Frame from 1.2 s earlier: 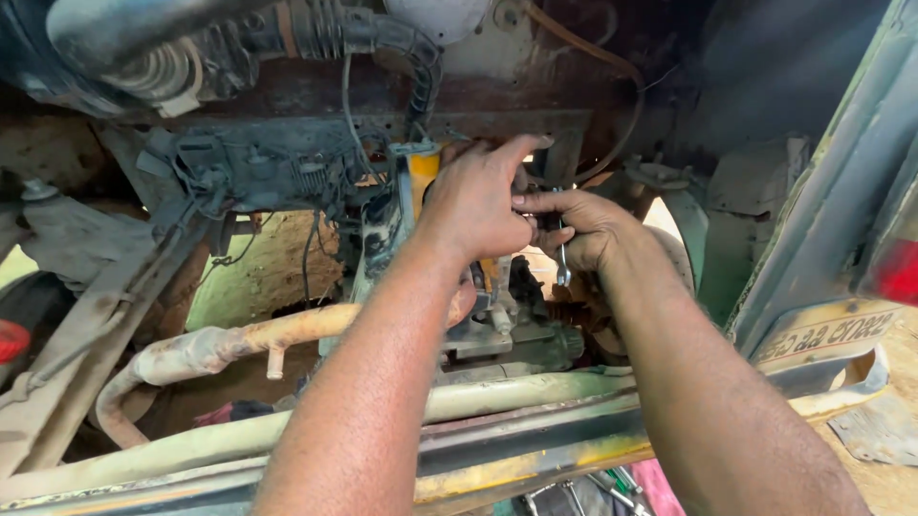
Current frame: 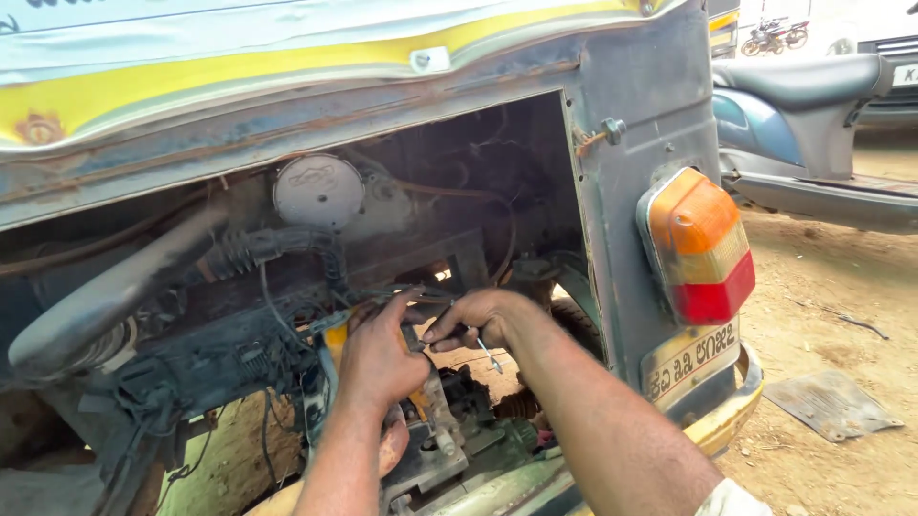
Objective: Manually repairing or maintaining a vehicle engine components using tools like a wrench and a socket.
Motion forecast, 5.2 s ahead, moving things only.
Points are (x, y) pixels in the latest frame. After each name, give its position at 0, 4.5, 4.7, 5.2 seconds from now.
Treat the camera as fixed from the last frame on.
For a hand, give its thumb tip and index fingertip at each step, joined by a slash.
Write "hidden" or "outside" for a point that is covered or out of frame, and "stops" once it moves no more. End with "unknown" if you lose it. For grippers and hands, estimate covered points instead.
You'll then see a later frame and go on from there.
small open-end wrench: (483, 348) hidden (468, 429) hidden

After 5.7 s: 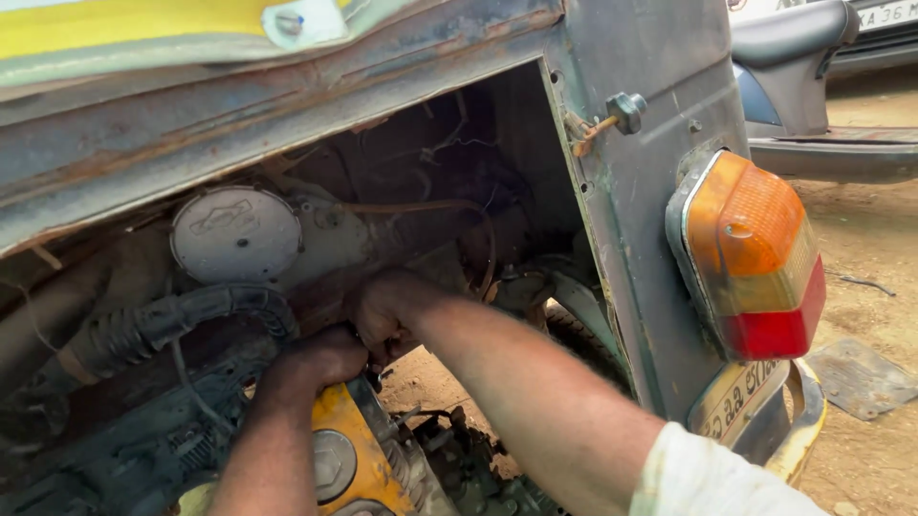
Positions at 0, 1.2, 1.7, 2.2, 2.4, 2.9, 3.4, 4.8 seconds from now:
small open-end wrench: hidden (413, 331) (434, 350) (430, 358) (432, 356) (434, 363) (429, 368) (430, 395)
left hand: (371, 356)/(372, 355) (382, 359)/(368, 344) (385, 369)/(372, 354) (372, 357)/(366, 351) (381, 366)/(377, 357) (384, 365)/(377, 359) (396, 373)/(388, 360) (385, 362)/(384, 351)
right hand: (380, 368)/(384, 361) (414, 340)/(406, 324) (414, 349)/(406, 352) (413, 357)/(402, 361) (412, 357)/(407, 362) (413, 360)/(409, 365) (411, 365)/(408, 379) (411, 370)/(398, 391)

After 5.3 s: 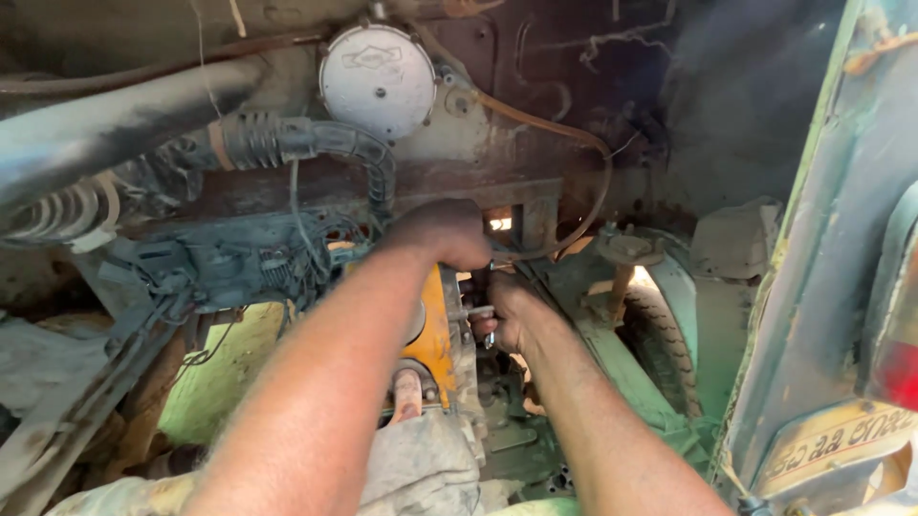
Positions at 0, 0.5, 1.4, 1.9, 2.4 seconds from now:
small open-end wrench: (491, 308) (489, 295) (509, 271) (515, 270) (508, 260)
left hand: (468, 244)/(466, 228) (468, 232)/(474, 241) (468, 224)/(467, 231) (472, 220)/(471, 228) (472, 215)/(480, 216)
right hand: (480, 273)/(465, 286) (479, 259)/(466, 271) (471, 258)/(471, 259) (474, 253)/(473, 252) (470, 250)/(473, 253)

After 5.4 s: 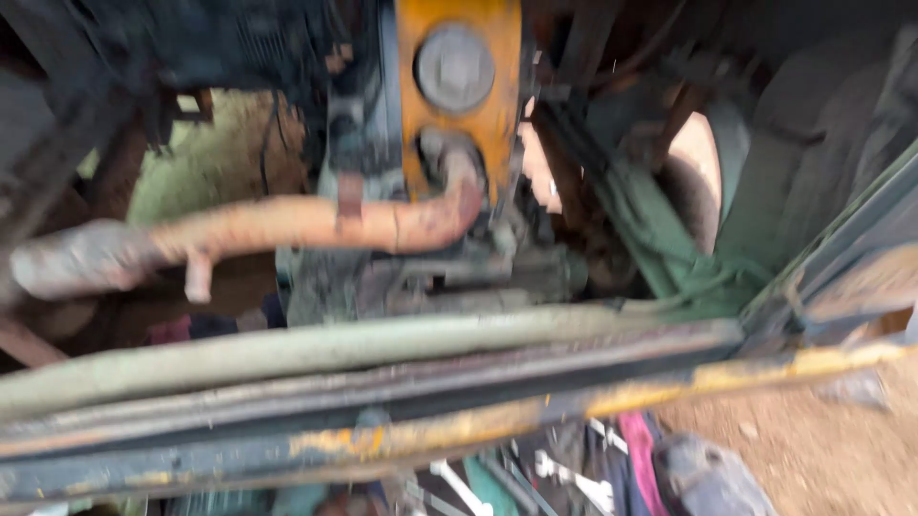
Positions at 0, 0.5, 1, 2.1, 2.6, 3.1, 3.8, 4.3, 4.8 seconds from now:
long ring spanner: hidden hidden (717, 64) (517, 8) outside (567, 104) (585, 132) outside (551, 125)

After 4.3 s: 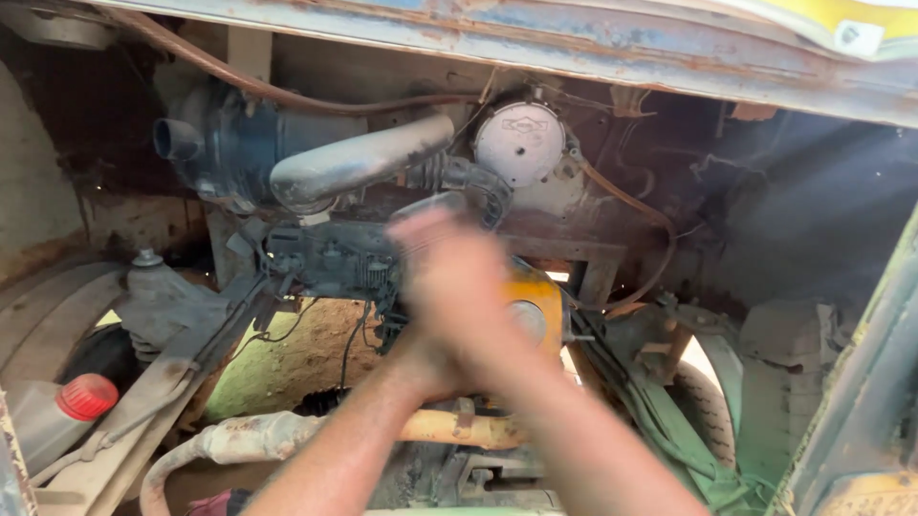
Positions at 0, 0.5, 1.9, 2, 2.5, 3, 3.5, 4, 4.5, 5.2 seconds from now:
long ring spanner: (438, 251) (583, 354) (434, 268) (552, 299) (517, 286) (603, 321) (458, 287) (581, 307) (594, 321) (569, 299)
left hand: (498, 396)/(459, 277) (500, 389)/(457, 275) (501, 363)/(482, 320) (520, 403)/(474, 319) (524, 394)/(482, 320) (507, 380)/(480, 314) (511, 387)/(483, 314) (514, 382)/(476, 312) (506, 390)/(474, 318) (506, 385)/(493, 311)
right hand: (446, 263)/(442, 272) (714, 308)/(653, 313) (403, 238)/(417, 266) (557, 209)/(538, 252) (562, 252)/(530, 261) (710, 261)/(669, 269) (420, 240)/(417, 251) (663, 240)/(634, 242) (703, 256)/(646, 263) (595, 232)/(558, 240)

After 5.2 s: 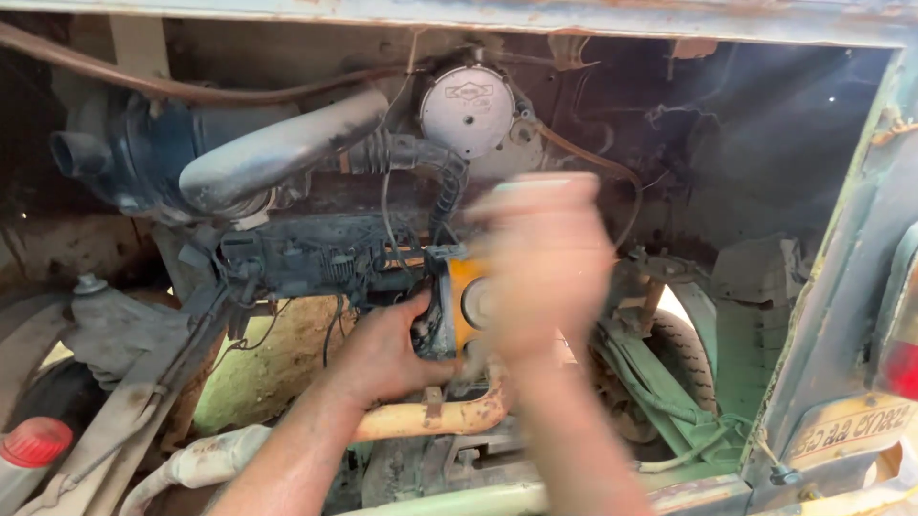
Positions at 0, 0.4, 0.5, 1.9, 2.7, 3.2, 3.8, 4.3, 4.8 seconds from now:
long ring spanner: (502, 287) (563, 319) (565, 321) (581, 340) (576, 322) (455, 289) (568, 320) (378, 275) (546, 305)
left hand: (464, 377)/(447, 301) (471, 377)/(419, 307) (472, 378)/(416, 302) (479, 382)/(425, 311) (474, 368)/(431, 310) (464, 382)/(426, 308) (466, 370)/(426, 306) (459, 367)/(444, 327) (466, 374)/(423, 314)
right hand: (519, 213)/(486, 225) (687, 281)/(639, 273) (686, 284)/(641, 278) (715, 316)/(663, 301) (685, 272)/(647, 274) (454, 223)/(442, 232) (692, 285)/(641, 278) (317, 224)/(324, 243) (637, 246)/(598, 242)

